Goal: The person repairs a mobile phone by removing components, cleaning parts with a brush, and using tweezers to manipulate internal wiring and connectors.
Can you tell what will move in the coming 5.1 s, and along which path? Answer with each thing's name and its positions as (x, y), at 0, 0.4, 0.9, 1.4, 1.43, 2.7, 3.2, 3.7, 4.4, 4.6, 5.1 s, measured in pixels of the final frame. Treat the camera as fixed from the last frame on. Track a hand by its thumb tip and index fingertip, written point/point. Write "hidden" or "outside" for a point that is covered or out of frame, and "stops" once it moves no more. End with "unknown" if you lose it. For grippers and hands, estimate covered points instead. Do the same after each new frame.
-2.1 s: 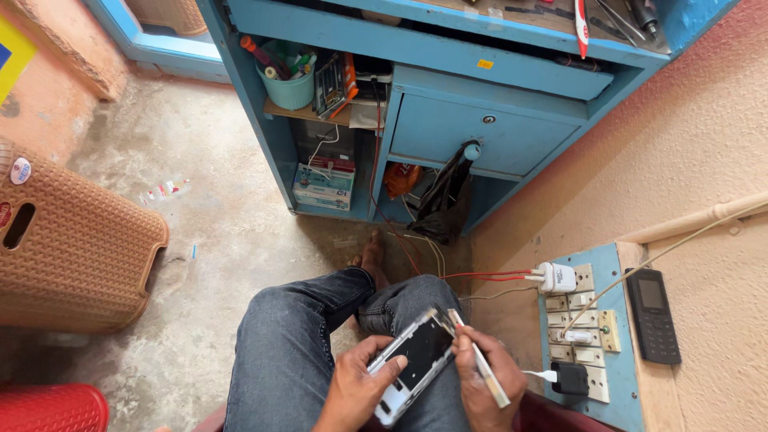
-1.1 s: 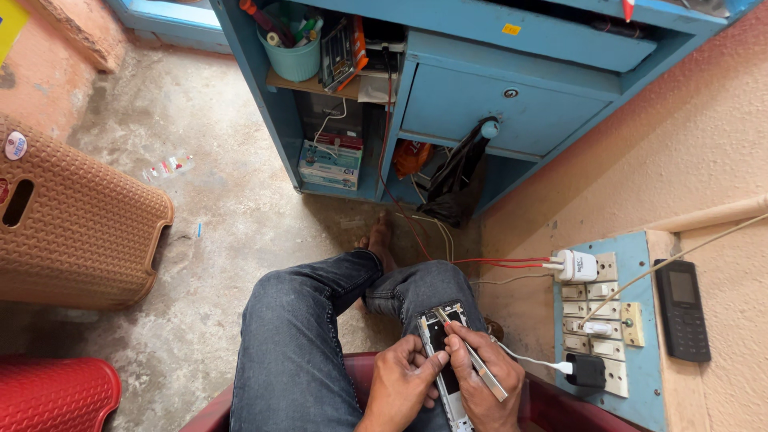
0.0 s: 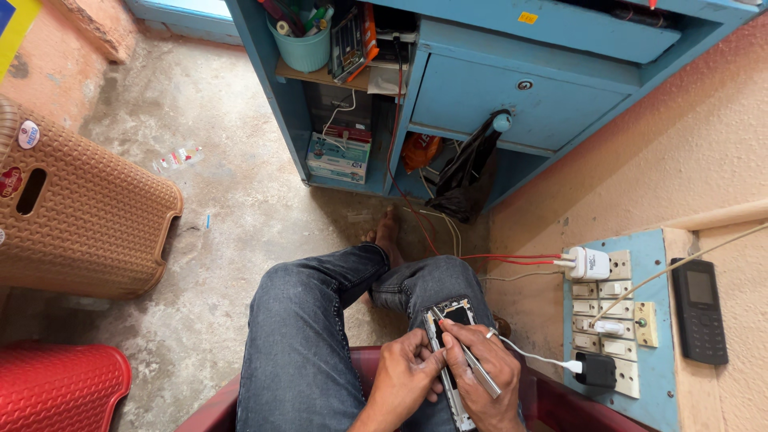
metal tweezers: (469, 356) (473, 353) (469, 351) (470, 350) (470, 350) (480, 343) (480, 346) (475, 348) stops
left hand: (444, 350)/(440, 357) (448, 349)/(440, 357) (448, 348)/(439, 356) (448, 348)/(437, 356) (448, 348)/(437, 356) (449, 354)/(435, 359) (425, 308)/(419, 311) (423, 314)/(417, 313) (431, 309)/(422, 304) (428, 323)/(419, 319) (418, 317)/(420, 320)
right hand: (446, 338)/(449, 321) (451, 335)/(454, 317) (448, 337)/(447, 319) (448, 335)/(447, 317) (448, 335)/(447, 317) (460, 331)/(454, 315) (461, 330)/(460, 313) (454, 330)/(458, 314) stops

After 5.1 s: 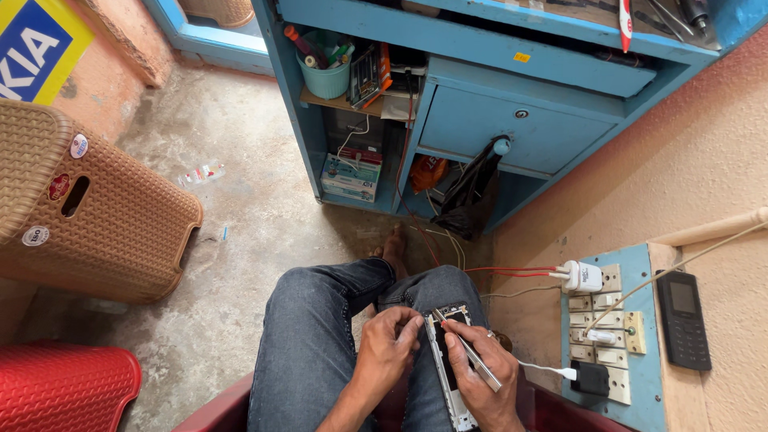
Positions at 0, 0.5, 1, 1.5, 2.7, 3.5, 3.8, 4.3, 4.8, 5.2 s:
disassembled smartphone frame: (455, 370) (456, 350) (451, 332) hidden (459, 357) (435, 367) (432, 367) stops
metal tweezers: (470, 353) (462, 361) hidden hidden (497, 341) (475, 349) (471, 348) (476, 346) (472, 346) (467, 348)
left hand: (419, 320)/(421, 324) (425, 323)/(412, 320) (476, 161)/(468, 156) outside (439, 323)/(447, 319) (432, 324)/(442, 324) stops

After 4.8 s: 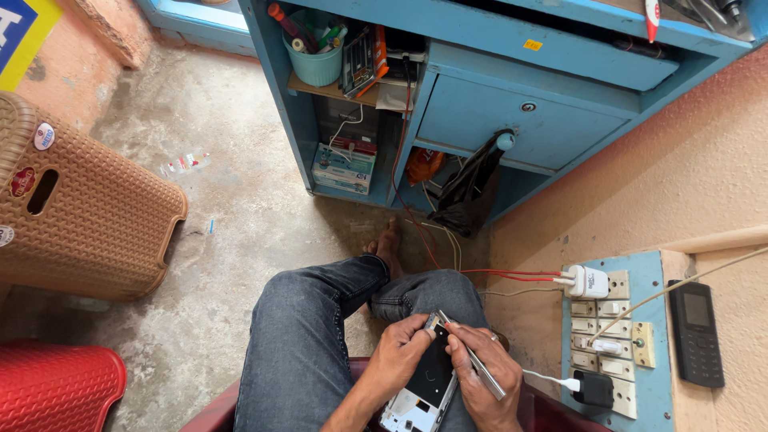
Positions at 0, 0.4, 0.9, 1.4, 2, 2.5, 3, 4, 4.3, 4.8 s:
disassembled smartphone frame: (427, 378) (428, 378) (431, 380) (427, 382) (431, 383) (430, 384) (450, 385) stops
left hand: (430, 331)/(439, 336) (429, 331)/(440, 335) (430, 330)/(434, 327) (429, 311)/(425, 311) (436, 314)/(428, 311) (425, 334)/(419, 325) (445, 348)/(440, 330) stops

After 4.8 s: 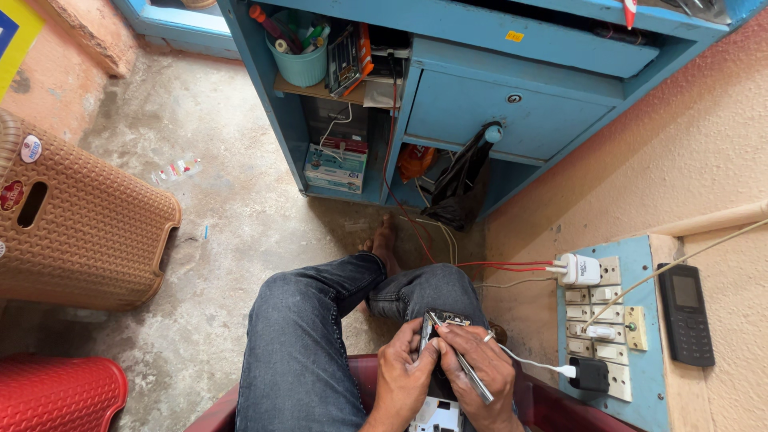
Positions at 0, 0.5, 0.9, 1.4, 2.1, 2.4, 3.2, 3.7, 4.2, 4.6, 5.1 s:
disassembled smartphone frame: (440, 379) (441, 378) (443, 381) (444, 378) (455, 372) (454, 373) (453, 373) (453, 372) (451, 375) (455, 372) (458, 370)
metal tweezers: (463, 360) (459, 363) (478, 353) (479, 351) (477, 359) (473, 361) (472, 361) (471, 362) (466, 362) (459, 365) (462, 359)
left hand: (437, 340)/(433, 321) (437, 340)/(431, 321) (433, 333)/(420, 321) (428, 308)/(427, 305) (440, 338)/(433, 323) stops
right hand: (441, 343)/(445, 327) (440, 343)/(448, 329) (460, 335)/(463, 324) (458, 332)/(461, 322) (454, 344)/(457, 325) (451, 344)/(454, 325) (449, 344)/(452, 325) (450, 344)/(452, 326) (445, 344)/(448, 327) (440, 346)/(443, 328) (441, 344)/(441, 326)

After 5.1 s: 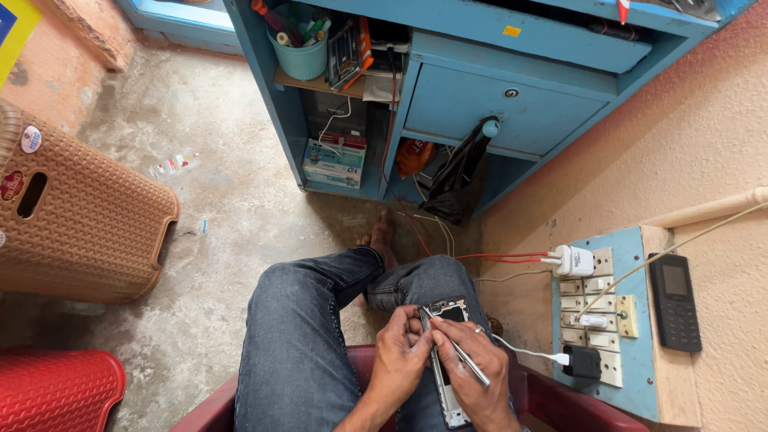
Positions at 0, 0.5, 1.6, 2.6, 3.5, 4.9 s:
disassembled smartphone frame: (455, 362) (447, 373) (454, 367) (455, 368) (454, 368) (438, 324)
metal tweezers: (460, 350) (473, 343) (468, 357) (461, 365) (492, 353) hidden
left hand: (433, 330)/(427, 316) (436, 335)/(432, 317) (440, 332)/(431, 319) (437, 332)/(430, 318) (439, 333)/(428, 323) (415, 304)/(412, 303)
right hand: (439, 337)/(439, 319) (450, 335)/(443, 319) (448, 340)/(451, 325) (441, 345)/(446, 328) (470, 335)/(476, 321) (464, 320)/(469, 312)

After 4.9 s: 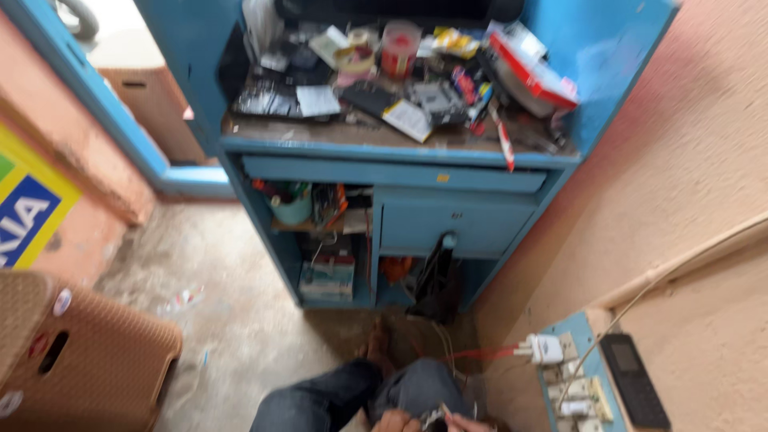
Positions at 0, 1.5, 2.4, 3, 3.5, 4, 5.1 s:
disassembled smartphone frame: (434, 424) hidden (341, 412) outside outside outside outside
metal tweezers: hidden (532, 238) (476, 144) stops
red and white toothbrush: (503, 138) (503, 138) (517, 137) (399, 362) (333, 407) (355, 392) (318, 409)
left hand: (410, 405)/(407, 403) (396, 371)/(388, 326) (366, 374)/(354, 349) (335, 415)/(309, 364) (318, 431)/(284, 381) outside/(272, 381) outside/(292, 391)
right hand: (451, 418)/(455, 408) (515, 214)/(516, 245) (515, 156)/(545, 147) (410, 377)/(402, 357) (355, 418)/(344, 385) (380, 391)/(364, 365) (372, 385)/(335, 376)

